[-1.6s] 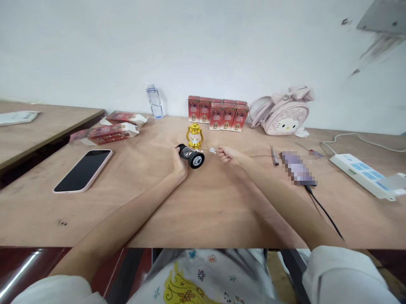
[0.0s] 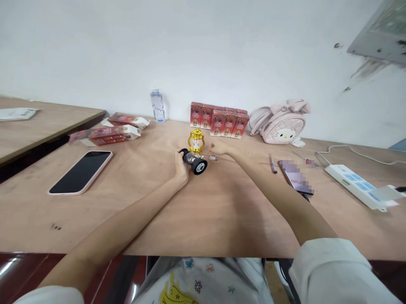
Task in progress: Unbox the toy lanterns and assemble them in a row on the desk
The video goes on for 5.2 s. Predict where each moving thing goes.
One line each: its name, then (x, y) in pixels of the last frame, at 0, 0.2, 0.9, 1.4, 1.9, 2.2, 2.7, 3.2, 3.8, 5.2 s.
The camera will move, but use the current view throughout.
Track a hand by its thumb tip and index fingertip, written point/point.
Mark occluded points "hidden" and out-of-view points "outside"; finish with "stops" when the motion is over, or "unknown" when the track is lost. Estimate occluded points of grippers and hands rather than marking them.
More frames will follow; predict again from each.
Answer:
black toy lantern: (193, 161) (196, 162) (218, 138) (215, 142) stops
red lantern box: (218, 122) (218, 122) (218, 122) (218, 122) (218, 122) (219, 120) (223, 111) (208, 156) (210, 161) (207, 160)
left hand: (183, 150)/(185, 150) (189, 151)/(185, 145) (205, 163)/(204, 159) (204, 163)/(204, 160) (203, 164)/(204, 162) (203, 164)/(204, 162) (204, 162)/(203, 161) (197, 149)/(196, 149) (198, 151)/(196, 150) (195, 148)/(197, 152)
right hand: (209, 153)/(211, 155) (196, 157)/(196, 151) (213, 139)/(223, 129) (221, 146)/(226, 127) (228, 127)/(225, 108) (224, 126)/(223, 109) (226, 117)/(228, 102) (218, 167)/(222, 150) (219, 173)/(223, 155) (236, 158)/(233, 160)

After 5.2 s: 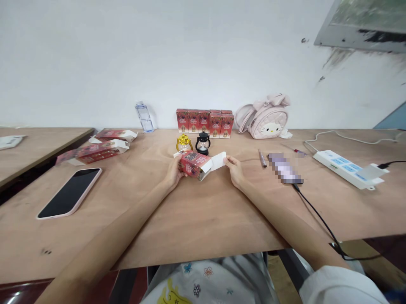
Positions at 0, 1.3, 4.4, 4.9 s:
red lantern box: (195, 164) (195, 159) hidden (177, 177)
right hand: (224, 158)/(222, 160) (214, 171)/(206, 164) (222, 143)/(223, 135) (201, 172)/(199, 169)

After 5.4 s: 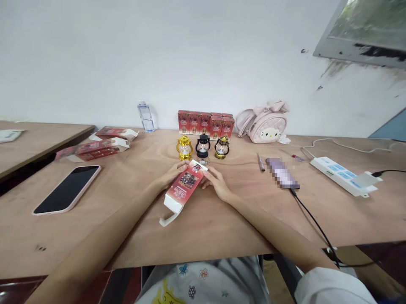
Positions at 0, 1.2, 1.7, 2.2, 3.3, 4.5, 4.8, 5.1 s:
red lantern box: (186, 184) (191, 175) (191, 165) (187, 159) (189, 161) (188, 161) stops
right hand: (203, 172)/(200, 169) (207, 171)/(206, 165) (206, 172)/(205, 166) (201, 177)/(204, 165) (198, 181)/(203, 174) (200, 182)/(200, 181) (200, 180)/(196, 172) (199, 182)/(196, 167)

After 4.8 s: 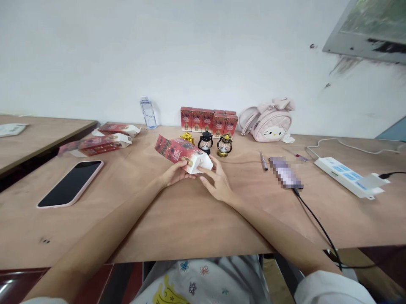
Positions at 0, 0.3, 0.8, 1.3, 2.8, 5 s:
red lantern box: (187, 157) (188, 157) (189, 157) (190, 157) (204, 158) hidden
left hand: (188, 163)/(196, 166) (187, 162)/(196, 165) (184, 161)/(195, 160) (184, 167)/(188, 163) (204, 175)/(195, 156) unknown
right hand: (202, 178)/(198, 169) (201, 179)/(198, 164) (201, 183)/(194, 172) (202, 183)/(208, 162) (201, 179)/(209, 167) (211, 171)/(207, 158)

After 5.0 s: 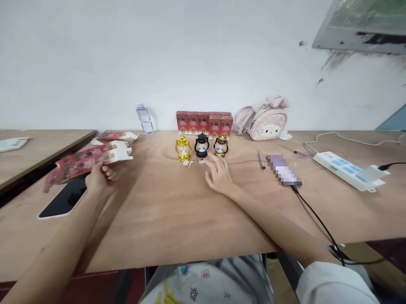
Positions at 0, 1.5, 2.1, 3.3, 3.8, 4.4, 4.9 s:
black and gold toy lantern: (221, 147) (206, 170) (202, 168) (203, 175) stops
right hand: (209, 173)/(204, 160) (213, 176)/(214, 178) (215, 175)/(216, 179) (220, 168)/(222, 172) stops

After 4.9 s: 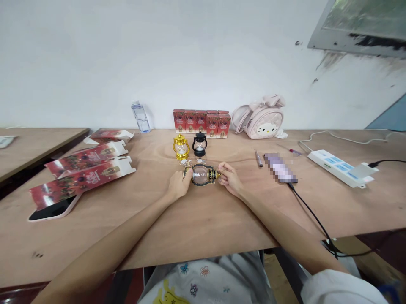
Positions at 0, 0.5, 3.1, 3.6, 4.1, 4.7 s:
black and gold toy lantern: (202, 175) (203, 176) (182, 168) (189, 175) (193, 177) (195, 177)
left hand: (192, 169)/(187, 183) (192, 169)/(188, 184) (194, 170)/(181, 161) (196, 175)/(195, 167) (199, 179)/(200, 170) (200, 178)/(199, 170)
right hand: (218, 167)/(221, 171) (218, 168)/(221, 172) (213, 158)/(211, 159) (210, 164)/(205, 162) (200, 177)/(199, 177) (203, 175)/(201, 177)

